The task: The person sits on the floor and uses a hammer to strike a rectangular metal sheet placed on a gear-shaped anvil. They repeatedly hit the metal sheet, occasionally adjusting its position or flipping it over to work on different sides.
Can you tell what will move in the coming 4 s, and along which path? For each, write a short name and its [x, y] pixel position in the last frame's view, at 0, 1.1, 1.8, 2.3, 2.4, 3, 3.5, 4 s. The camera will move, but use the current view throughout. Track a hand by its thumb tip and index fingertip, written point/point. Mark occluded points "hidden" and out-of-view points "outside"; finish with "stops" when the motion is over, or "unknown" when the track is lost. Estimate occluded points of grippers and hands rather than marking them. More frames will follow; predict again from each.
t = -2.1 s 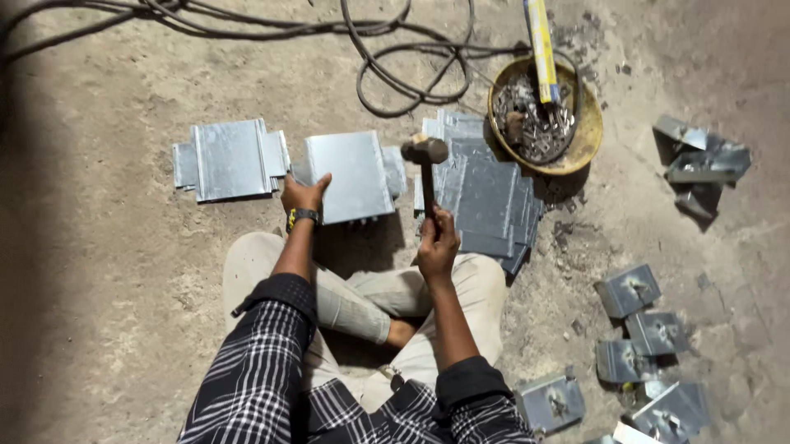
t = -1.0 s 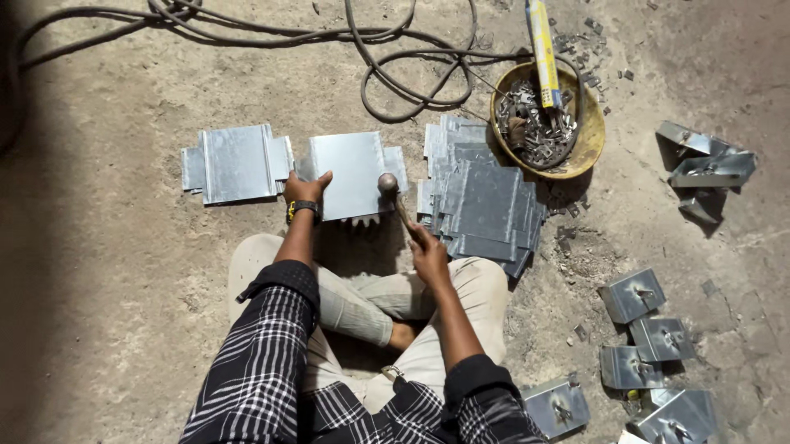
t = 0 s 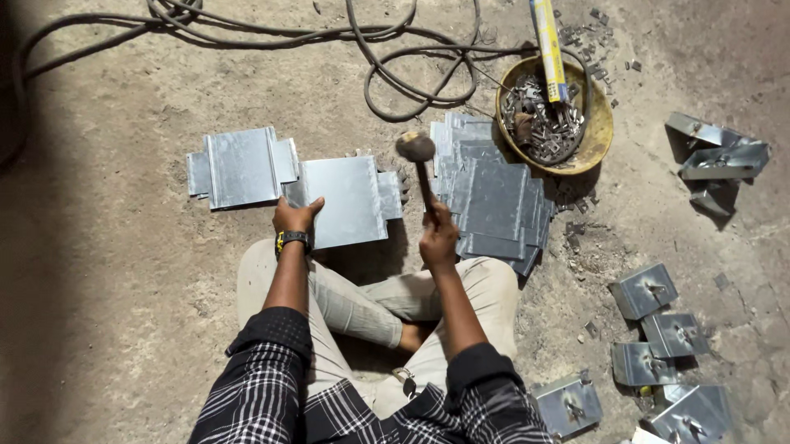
hammer with wooden handle: [422, 173] [415, 191] [433, 194] [411, 203] [412, 203] [423, 207] [444, 197] [456, 186]
galvanized metal sheet with tabs: [343, 201] [340, 197] [341, 190] [340, 191] [339, 190] [336, 183] [375, 203] [357, 209]
left hand: [323, 203]/[281, 200] [321, 198]/[281, 195] [320, 194]/[281, 193] [319, 192]/[280, 194] [319, 192]/[279, 195] [312, 201]/[297, 225] [378, 216]/[343, 179] [327, 213]/[295, 211]
right hand: [429, 216]/[427, 196] [428, 227]/[430, 210] [429, 232]/[438, 218] [424, 237]/[425, 225] [424, 235]/[426, 224] [433, 235]/[436, 224] [446, 233]/[451, 224] [454, 224]/[463, 211]

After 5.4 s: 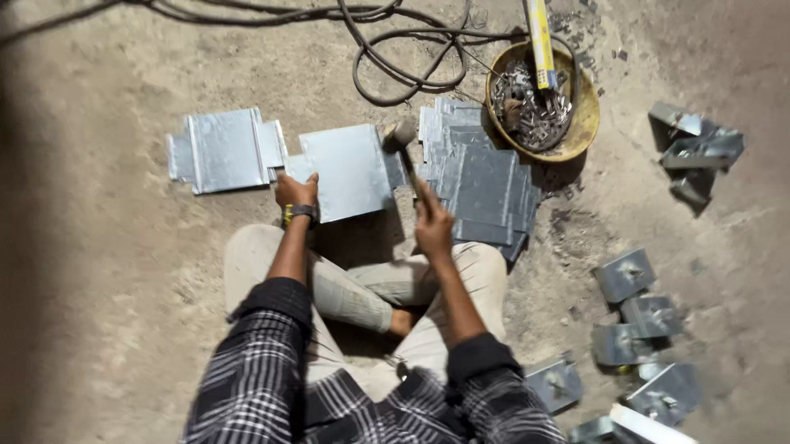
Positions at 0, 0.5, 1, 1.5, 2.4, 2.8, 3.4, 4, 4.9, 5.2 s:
hammer with wooden handle: [407, 160] [404, 190] [419, 177] [415, 184] [403, 202] [408, 208] [438, 151] [399, 168] [450, 164] [423, 164]
galvanized metal sheet with tabs: [347, 173] [349, 175] [347, 167] [345, 163] [343, 164] [344, 173] [352, 210] [353, 209] [351, 199] [353, 198]
left hand: [319, 179]/[290, 184] [317, 174]/[290, 179] [314, 171]/[288, 178] [312, 167]/[286, 174] [307, 167]/[285, 175] [310, 174]/[285, 182] [317, 211]/[294, 218] [316, 208]/[293, 214] [312, 198]/[292, 206] [313, 195]/[293, 203]
right hand: [420, 201]/[423, 176] [415, 223]/[417, 194] [424, 212]/[430, 190] [421, 224]/[423, 196] [419, 240]/[419, 215] [420, 239]/[422, 221] [428, 198]/[435, 194] [414, 201]/[413, 183] [434, 211]/[442, 200] [435, 218]/[434, 198]

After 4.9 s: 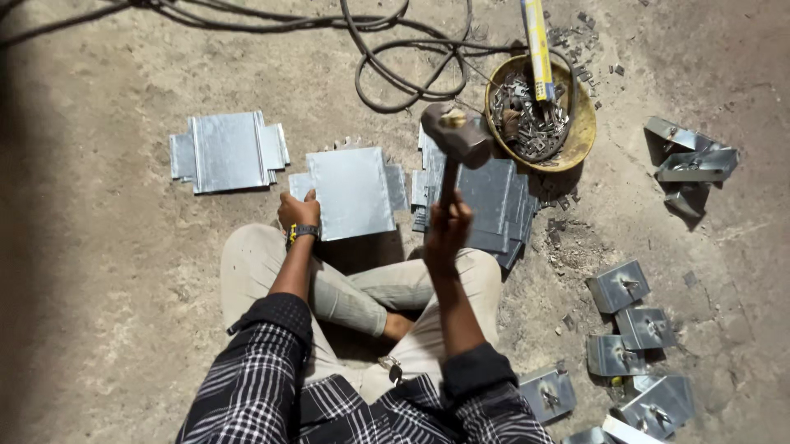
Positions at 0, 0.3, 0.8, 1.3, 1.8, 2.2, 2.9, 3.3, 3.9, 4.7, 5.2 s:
hammer with wooden handle: [453, 160] [426, 160] [427, 152] [413, 162] [430, 154] [405, 176] [434, 187] [417, 164] [420, 168] [407, 183] [418, 182]
galvanized metal sheet with tabs: [351, 192] [352, 192] [351, 189] [350, 187] [348, 180] [348, 177] [336, 180] stops
left hand: [312, 190]/[292, 197] [313, 187]/[292, 193] [313, 185]/[292, 192] [312, 184]/[292, 192] [319, 181]/[288, 187] [319, 177]/[287, 182] [304, 179]/[274, 188] stops
right hand: [435, 207]/[444, 196] [435, 214]/[435, 194] [435, 208]/[438, 190] [421, 212]/[421, 197] [436, 211]/[437, 194] [419, 215]/[419, 198] [443, 229]/[445, 212] [424, 211]/[426, 190] [429, 212]/[430, 195] [418, 219]/[421, 201] [424, 220]/[428, 207]

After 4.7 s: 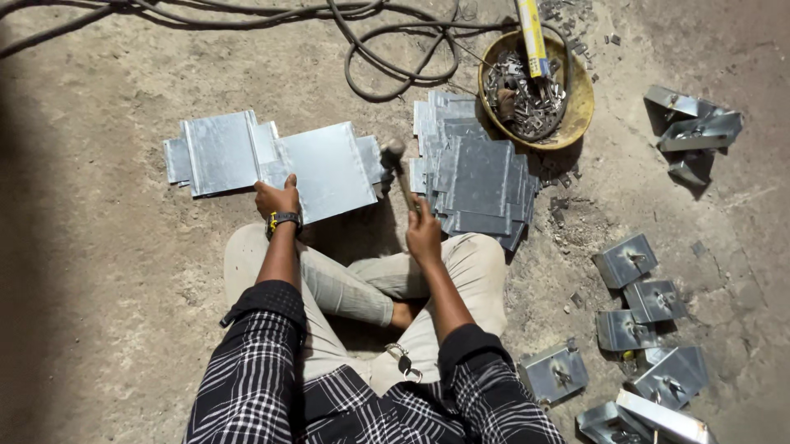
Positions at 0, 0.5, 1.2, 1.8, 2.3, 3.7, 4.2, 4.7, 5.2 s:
hammer with wooden handle: [401, 176] [412, 175] [411, 165] [412, 172] [401, 165] [409, 228] [402, 241] stops
galvanized metal sheet with tabs: [327, 171] [330, 174] [336, 178] [332, 175] [342, 171] [387, 176] [488, 195] stops
galvanized metal sheet with tabs: [221, 153] [221, 153] [221, 153] [221, 153] [221, 153] [221, 153] [221, 153] [231, 153] [280, 140]
left hand: [294, 176]/[266, 187] [296, 176]/[266, 186] [301, 182]/[271, 190] [303, 179]/[273, 186] [310, 175]/[279, 181] [338, 171]/[334, 163] [310, 155]/[313, 163] [238, 165]/[248, 170] [298, 173]/[307, 173]
right hand: [414, 211]/[416, 194] [421, 213]/[423, 199] [419, 204]/[421, 190] [423, 215]/[425, 201] [414, 211]/[414, 197] [412, 241]/[415, 234] [422, 258]/[418, 249] stops

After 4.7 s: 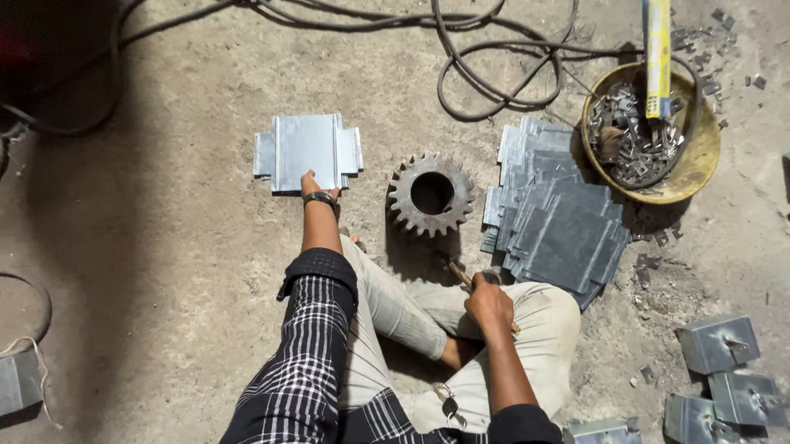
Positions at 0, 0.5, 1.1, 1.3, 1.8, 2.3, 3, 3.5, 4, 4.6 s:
hammer with wooden handle: [457, 270] [456, 266] [478, 243] [501, 235] outside [523, 160] [522, 149] [467, 200] [672, 268] outside
galvanized metal sheet with tabs: [307, 152] [356, 151] [412, 207] [415, 207] [410, 216] [413, 220] [414, 211] [419, 215] [418, 211] [420, 208]
left hand: [310, 162]/[319, 168] [367, 182]/[375, 183] [421, 239]/[413, 246] [379, 197]/[348, 191] [382, 207]/[352, 205] [386, 208]/[357, 205] [389, 202]/[361, 201] [392, 201]/[363, 200] stops
right hand: [477, 296]/[475, 283] [476, 290]/[477, 281] [487, 266]/[491, 268] [502, 267]/[507, 265] [614, 270]/[620, 245] [509, 209]/[502, 222] [510, 209]/[499, 220] [485, 217]/[478, 226] [553, 255]/[532, 237] [602, 252]/[585, 237]

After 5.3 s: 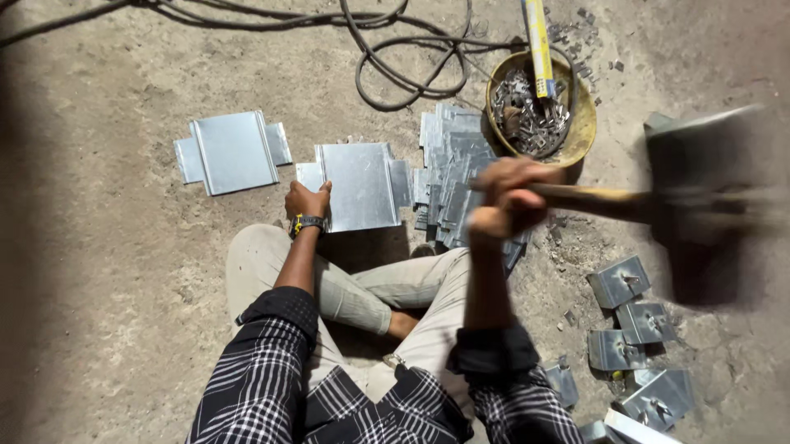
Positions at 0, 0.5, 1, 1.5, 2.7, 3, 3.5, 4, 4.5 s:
hammer with wooden handle: [654, 205] [565, 123] [422, 155] [400, 184] [580, 223] [465, 144] [406, 178] [466, 190] [623, 231]
galvanized metal sheet with tabs: [358, 186] [356, 179] [357, 179] [356, 179] [355, 165] [353, 163] [349, 157] stops
left hand: [329, 184]/[301, 191] [330, 179]/[302, 184] [330, 176]/[300, 182] [328, 177]/[299, 182] [329, 162]/[301, 167] [326, 158]/[296, 162] [324, 155]/[294, 160] [322, 152]/[294, 158] [322, 147]/[294, 152]
right hand: [502, 206]/[489, 193] [507, 204]/[484, 206] [427, 203]/[423, 218] [413, 208]/[414, 216] [478, 216]/[469, 208] [456, 207]/[451, 210] [419, 212]/[417, 218] [434, 215]/[433, 214] [499, 229]/[485, 223]

